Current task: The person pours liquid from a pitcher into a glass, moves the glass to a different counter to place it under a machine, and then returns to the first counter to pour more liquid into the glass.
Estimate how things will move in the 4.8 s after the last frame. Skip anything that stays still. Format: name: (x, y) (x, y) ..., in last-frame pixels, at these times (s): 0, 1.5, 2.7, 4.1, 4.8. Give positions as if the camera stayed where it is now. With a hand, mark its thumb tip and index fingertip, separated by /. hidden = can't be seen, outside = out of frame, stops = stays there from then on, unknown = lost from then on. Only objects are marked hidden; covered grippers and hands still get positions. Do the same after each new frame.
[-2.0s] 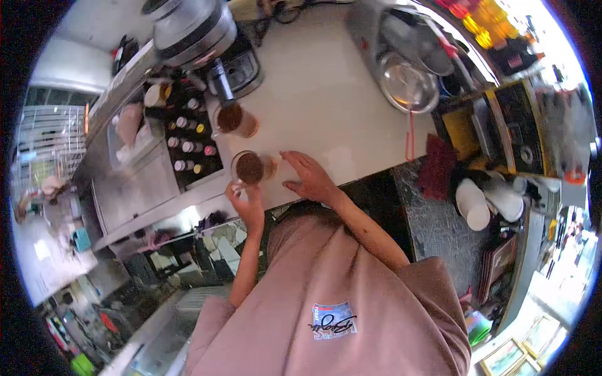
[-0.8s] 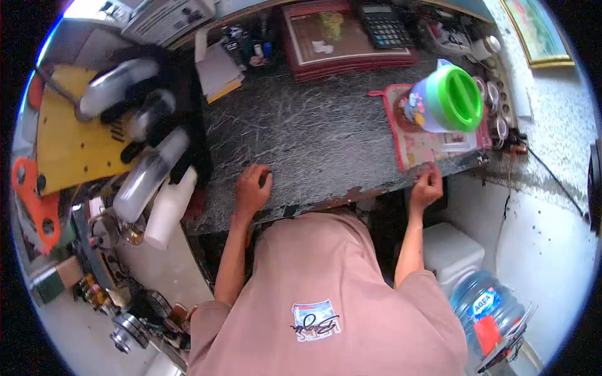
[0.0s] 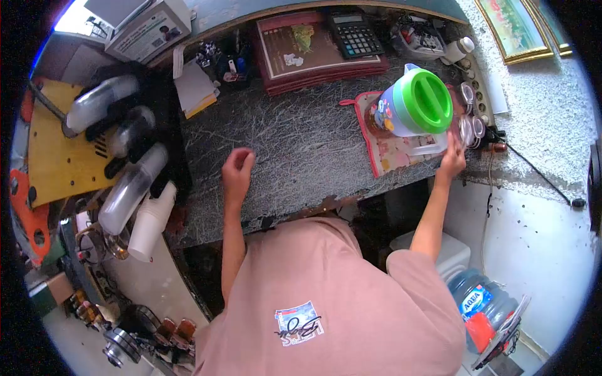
plastic pitcher with green lid: (412, 104) (412, 104) (344, 114) hidden (271, 146)
clear glass mug with handle: (465, 131) (250, 157) (263, 151) (270, 151) (269, 152)
left hand: (251, 154)/(251, 152) (239, 174)/(232, 145) (258, 181)/(262, 184) stops
right hand: (450, 135)/(453, 136) (289, 169)/(307, 179) (367, 121)/(379, 90) unknown

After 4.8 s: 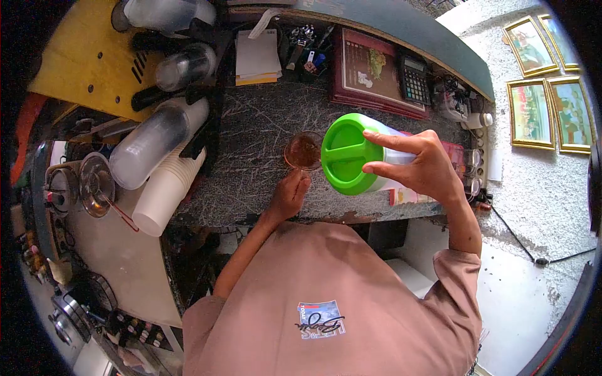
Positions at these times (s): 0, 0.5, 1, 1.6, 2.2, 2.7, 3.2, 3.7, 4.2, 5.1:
plastic pitcher with green lid: (363, 154) (363, 153) (363, 153) (362, 157) (433, 156) (438, 154) stops
clear glass mug with handle: (304, 152) (304, 152) (304, 151) (304, 151) (306, 151) (304, 150) (300, 148) (256, 122) (240, 114) (242, 113)
left hand: (307, 179)/(306, 180) (307, 179)/(305, 181) (307, 180)/(305, 182) (307, 179)/(307, 181) (304, 176)/(307, 185) (305, 176)/(306, 185) (300, 175)/(300, 173) (254, 146)/(259, 151) (239, 143)/(238, 139) (293, 179)/(293, 171)
right hand: (373, 173)/(369, 136) (373, 172)/(369, 137) (373, 170)/(369, 134) (383, 171)/(389, 140) (466, 178)/(468, 170) (469, 189)/(478, 188) (305, 165)/(311, 138) (269, 143)/(272, 113) (282, 157)/(283, 135) (465, 180)/(479, 183)

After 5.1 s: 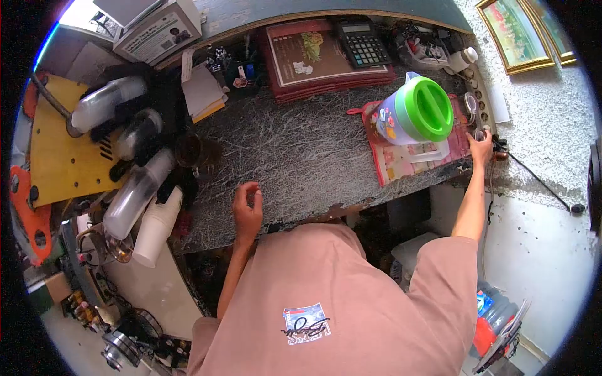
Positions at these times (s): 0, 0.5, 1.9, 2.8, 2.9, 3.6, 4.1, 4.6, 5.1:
plastic pitcher with green lid: (414, 113) (414, 113) (400, 111) (302, 153) stops
clear glass mug with handle: (478, 137) (409, 203) (271, 168) stops
left hand: (258, 191)/(256, 184) (296, 208)/(292, 194) (281, 194)/(265, 187) (278, 191)/(281, 192) stops
right hand: (467, 133)/(485, 130) (430, 207)/(430, 201) (432, 119)/(442, 102) (292, 169)/(279, 134) (292, 169)/(278, 135) (284, 170)/(272, 137) (295, 170)/(277, 137) (298, 170)/(281, 137) (297, 175)/(277, 140)

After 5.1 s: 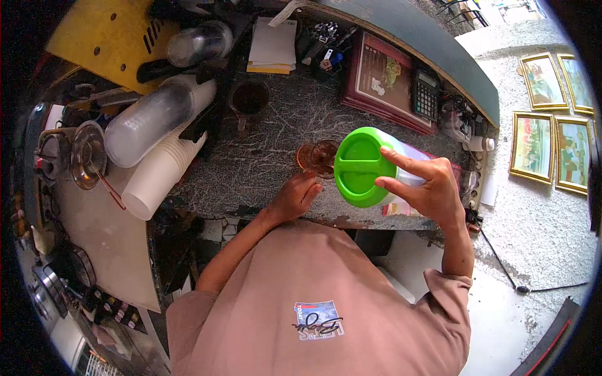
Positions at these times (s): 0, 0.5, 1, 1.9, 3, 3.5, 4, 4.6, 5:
plastic pitcher with green lid: (376, 167) (378, 169) (422, 177) (439, 168) stops
clear glass mug with handle: (318, 158) (319, 158) (322, 159) (323, 158) (188, 232) (120, 271) (108, 287) (101, 289) (101, 289)
left hand: (318, 188)/(314, 190) (318, 187)/(313, 190) (316, 185)/(312, 191) (317, 183)/(312, 187) (190, 257)/(180, 248) (129, 285)/(127, 283) (118, 297)/(117, 297) (110, 298)/(110, 298) (109, 297)/(110, 298)
right hand: (385, 188)/(385, 151) (394, 186)/(400, 151) (463, 200)/(461, 183) (376, 176)/(397, 155) (191, 245)/(181, 211) (125, 283)/(110, 263) (116, 296)/(100, 279) (109, 298)/(94, 284) (108, 298)/(93, 284)

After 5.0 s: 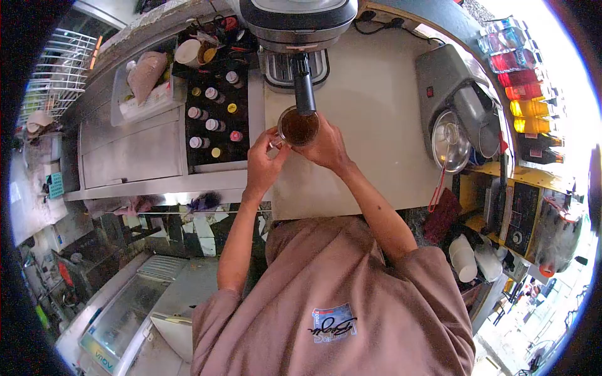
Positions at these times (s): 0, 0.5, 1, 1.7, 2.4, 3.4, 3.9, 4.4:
clear glass mug with handle: hidden hidden hidden hidden hidden (460, 267) (425, 277) (390, 242)
left hand: (288, 145)/(281, 141) (285, 143)/(278, 129) (281, 138)/(273, 130) (287, 162)/(265, 146) (348, 212)/(347, 208) (442, 284)/(454, 266) (416, 296)/(435, 266) (383, 269)/(392, 223)
right hand: (289, 143)/(304, 111) (287, 142)/(301, 115) (294, 142)/(305, 114) (317, 163)/(326, 134) (395, 237)/(396, 229) (455, 267)/(465, 263) (417, 279)/(434, 271) (379, 249)/(400, 224)

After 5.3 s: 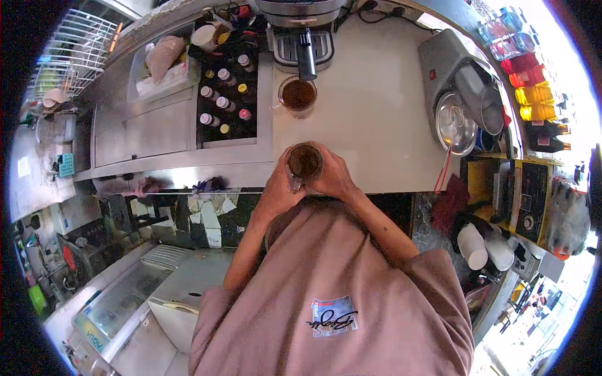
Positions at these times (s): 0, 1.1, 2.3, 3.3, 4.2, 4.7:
clear glass mug with handle: (305, 163) (304, 160) (303, 153) (301, 149) stops
left hand: (307, 186)/(293, 146) (300, 175)/(292, 148) (293, 164)/(293, 142) (353, 195)/(357, 192) (430, 280)/(431, 280) (431, 280)/(432, 281)
right hand: (300, 173)/(308, 142) (305, 168)/(306, 142) (303, 165)/(316, 137) (404, 214)/(410, 207) (403, 364)/(402, 367) (426, 356)/(428, 363)

